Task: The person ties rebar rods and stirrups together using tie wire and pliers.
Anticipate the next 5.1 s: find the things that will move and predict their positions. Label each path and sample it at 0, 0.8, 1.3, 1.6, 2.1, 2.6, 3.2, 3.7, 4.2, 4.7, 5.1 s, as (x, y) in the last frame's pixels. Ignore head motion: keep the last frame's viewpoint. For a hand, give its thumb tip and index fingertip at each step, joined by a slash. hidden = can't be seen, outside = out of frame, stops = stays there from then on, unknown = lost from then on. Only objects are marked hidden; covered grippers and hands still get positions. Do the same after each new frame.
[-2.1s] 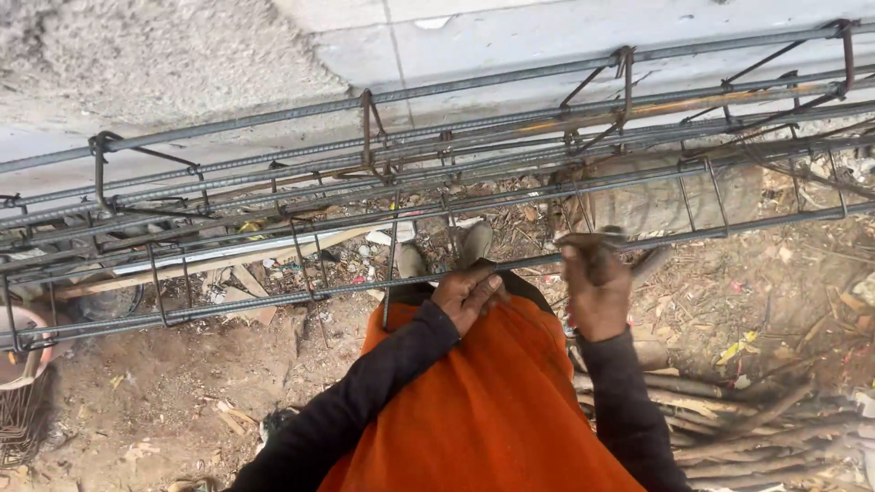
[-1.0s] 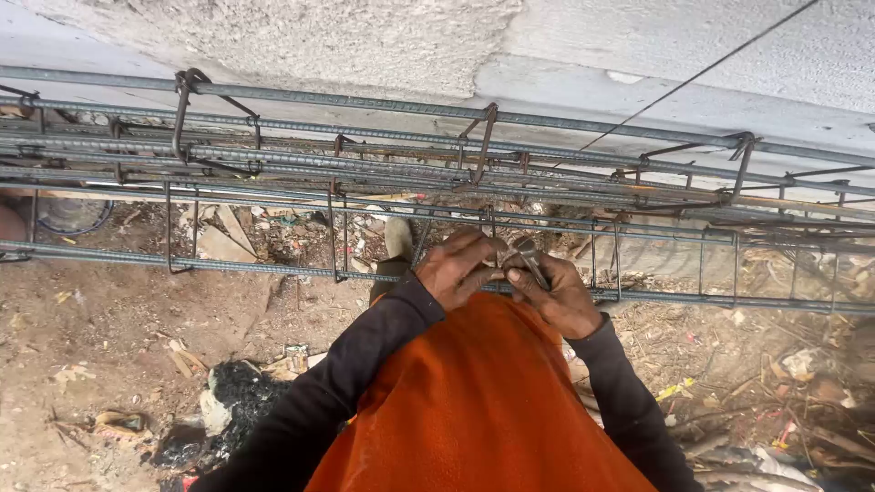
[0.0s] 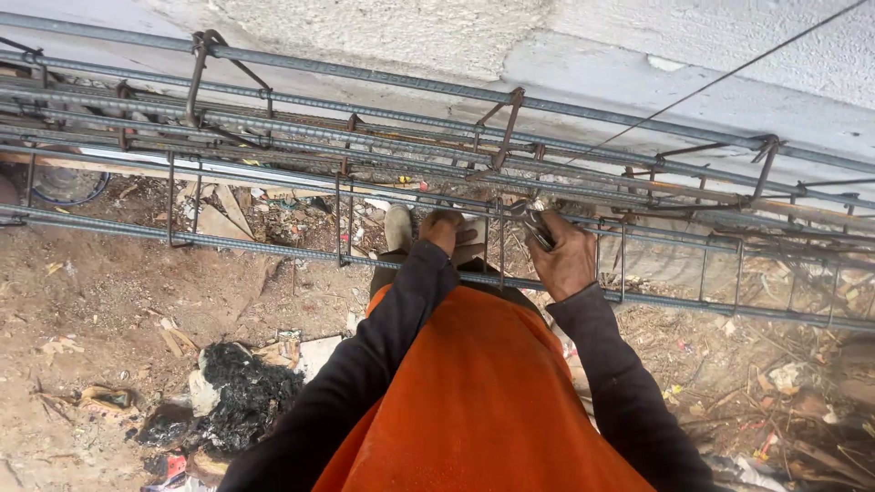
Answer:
pliers with orange-red handles: (539, 228) (501, 228) (494, 231) (492, 225) (502, 201) (477, 201) (488, 199) (517, 189) (525, 207) (547, 237) (534, 195)
left hand: (453, 217)/(462, 214) (461, 225)/(449, 212) (455, 232)/(440, 220) (457, 231)/(439, 211) (447, 235)/(441, 210) (453, 238)/(447, 223) (480, 244)/(478, 230) (473, 221)/(483, 193) (483, 215)/(489, 206) (501, 237)/(490, 202) (492, 229)/(485, 196)
right hand: (528, 232)/(532, 223) (483, 233)/(483, 232) (473, 235)/(476, 236) (474, 231)/(479, 227) (494, 202)/(488, 186) (474, 215)/(475, 210) (478, 209)/(483, 188) (505, 206)/(503, 209) (519, 223)/(516, 220) (542, 235)/(536, 232) (532, 206)/(527, 202)

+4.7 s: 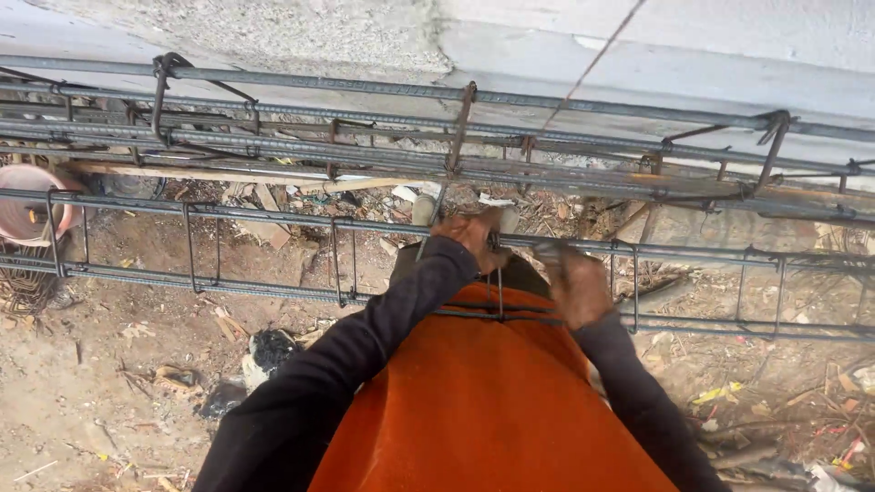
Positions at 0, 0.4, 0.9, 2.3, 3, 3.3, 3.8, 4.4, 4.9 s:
pliers with orange-red handles: (555, 260) (541, 215) (511, 218) (560, 284) (568, 329) (554, 344) (459, 299) (480, 319) (480, 316)
long rebar cage with stirrups: (498, 277) (498, 277) (498, 277) (554, 257) (492, 254) (484, 218) (486, 218) (490, 238) (492, 235)
left hand: (507, 258)/(496, 221) (498, 250)/(491, 215) (500, 251)/(492, 213) (548, 216)/(550, 205) (508, 207)/(506, 209) (486, 166)/(492, 158) (500, 165)/(489, 165) (504, 184)/(497, 180) (503, 180)/(500, 185)
right hand: (549, 258)/(543, 255) (539, 227)/(534, 222) (500, 236)/(503, 225) (541, 284)/(544, 290) (569, 300)/(560, 296) (546, 342)/(538, 339) (456, 327)/(473, 308) (480, 335)/(478, 335) (465, 335)/(464, 341)

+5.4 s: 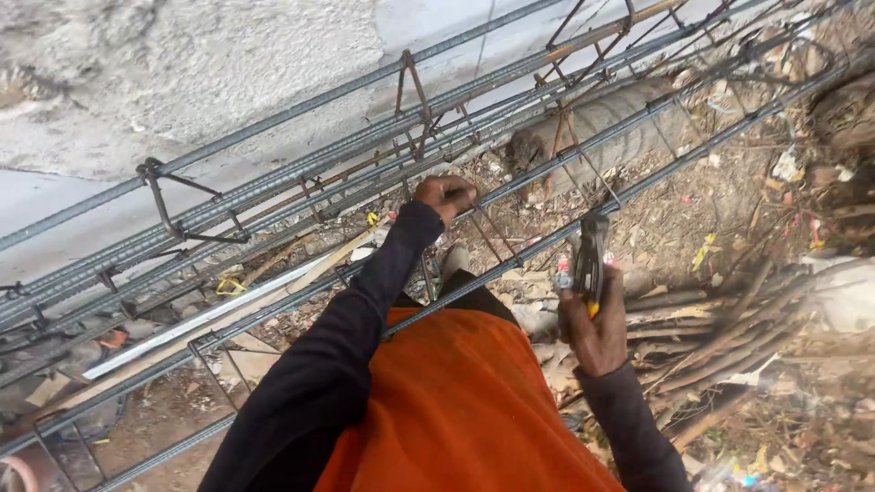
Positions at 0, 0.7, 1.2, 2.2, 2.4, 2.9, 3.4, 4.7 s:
pliers with orange-red handles: (591, 271) (590, 170) (593, 138) (599, 120) (599, 145) (599, 122) (644, 137) (654, 134)
long rebar cage with stirrups: (498, 234) (549, 228) (563, 219) (582, 206) (580, 206) (591, 197) stops
left hand: (471, 197)/(472, 197) (520, 201)/(526, 188) (540, 193)/(544, 182) (547, 193)/(549, 182) (545, 189)/(550, 181) (551, 178)/(557, 168) (557, 175)/(561, 164) (556, 170)/(558, 157)
right hand: (564, 297)/(575, 281) (612, 169)/(588, 170) (608, 144)/(577, 148) (616, 126)/(573, 134) (629, 143)/(605, 142) (633, 116)/(609, 105) (644, 139)/(668, 135) (648, 99)/(662, 132)

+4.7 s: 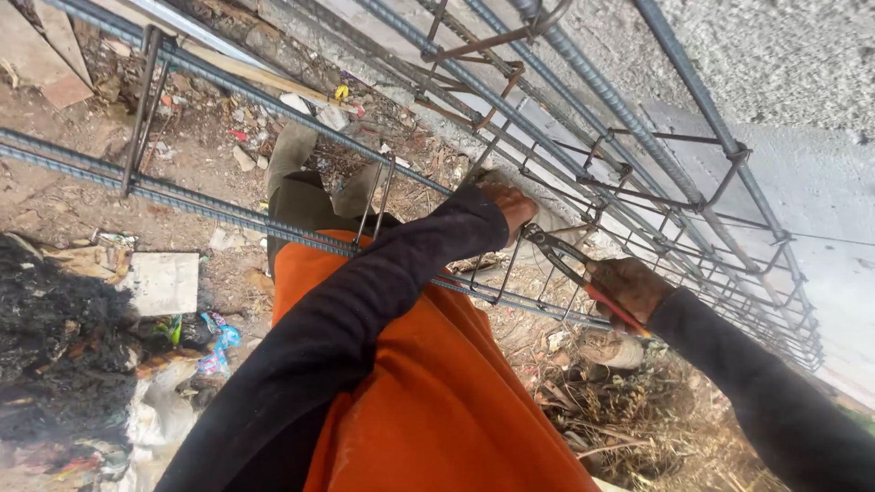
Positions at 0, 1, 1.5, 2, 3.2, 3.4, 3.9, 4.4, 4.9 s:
pliers with orange-red handles: (581, 276) (580, 269) (576, 282) (560, 294) (485, 253) (480, 235) (476, 253) (514, 120) (498, 127)
long rebar cage with stirrups: (506, 267) (507, 269) (507, 265) (505, 267) (484, 122) (487, 124) (485, 125) (486, 91) (492, 111)
left hand: (511, 224)/(520, 217) (514, 236)/(523, 228) (516, 235)/(525, 229) (523, 226)/(533, 216) (495, 117)/(484, 103) (495, 123)/(489, 108) (500, 118)/(490, 96) outside outside
right hand: (605, 255)/(586, 280) (585, 290)/(599, 283) (594, 288)/(598, 299) (551, 311)/(554, 317) (489, 247)/(474, 254) (480, 229)/(464, 231) (471, 258)/(455, 264) (518, 135)/(495, 145) (493, 129)/(474, 137)

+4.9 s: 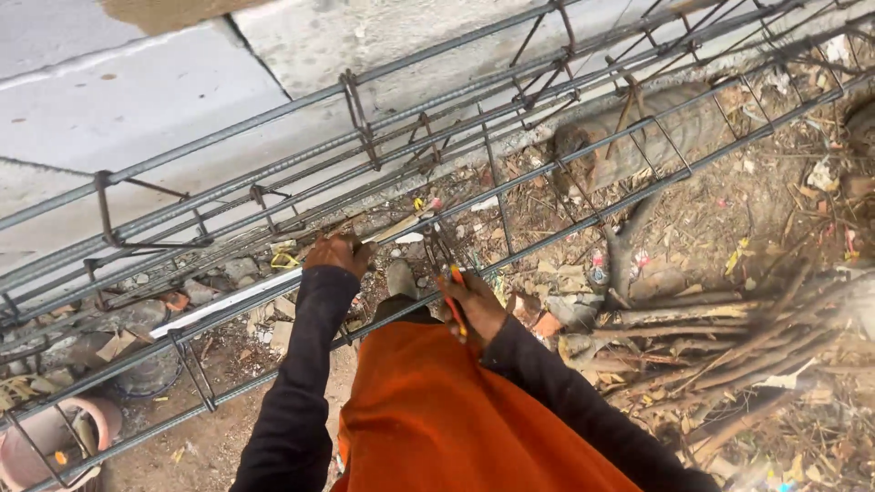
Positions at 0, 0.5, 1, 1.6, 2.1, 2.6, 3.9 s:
pliers with orange-red handles: (447, 276) (436, 248) (439, 246) (428, 241) (430, 247) (434, 245) (614, 236)
long rebar cage with stirrups: (451, 249) (451, 245) (452, 253) (451, 245) (454, 241) (457, 243) (601, 210)
left hand: (375, 246)/(362, 252) (377, 245)/(363, 255) (381, 249)/(365, 261) (376, 249)/(366, 257) (374, 252)/(367, 256) (376, 252)/(369, 244) (490, 258)/(469, 269)
right hand: (443, 285)/(444, 294) (432, 242)/(431, 253) (437, 247)/(430, 254) (446, 235)/(439, 243) (430, 244)/(429, 250) (433, 247)/(425, 254) (578, 260)/(569, 264)

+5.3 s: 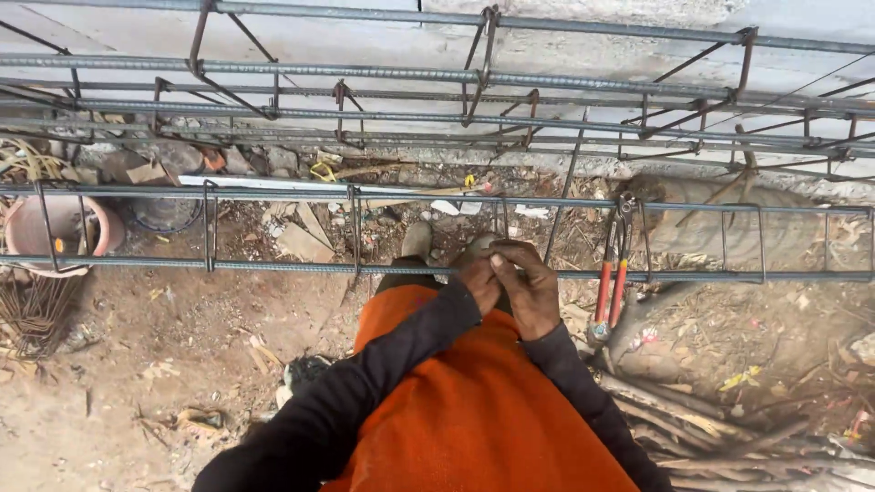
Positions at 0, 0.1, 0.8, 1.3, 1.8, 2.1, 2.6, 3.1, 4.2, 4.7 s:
left hand: (501, 277)/(497, 280) (510, 280)/(508, 280) (521, 282)/(523, 290) (479, 272)/(487, 282) (496, 263)/(488, 261) (495, 267)/(493, 266) (499, 269)/(510, 234) (500, 272)/(507, 253) (515, 269)/(511, 244) (513, 276)/(523, 244)
right hand: (497, 261)/(489, 253) (507, 253)/(498, 251) (535, 290)/(533, 301) (529, 248)/(536, 252) (518, 253)/(519, 254) (510, 255)/(511, 259) (525, 263)/(521, 258) (519, 278)/(519, 286) (527, 253)/(525, 244) (518, 281)/(525, 278)

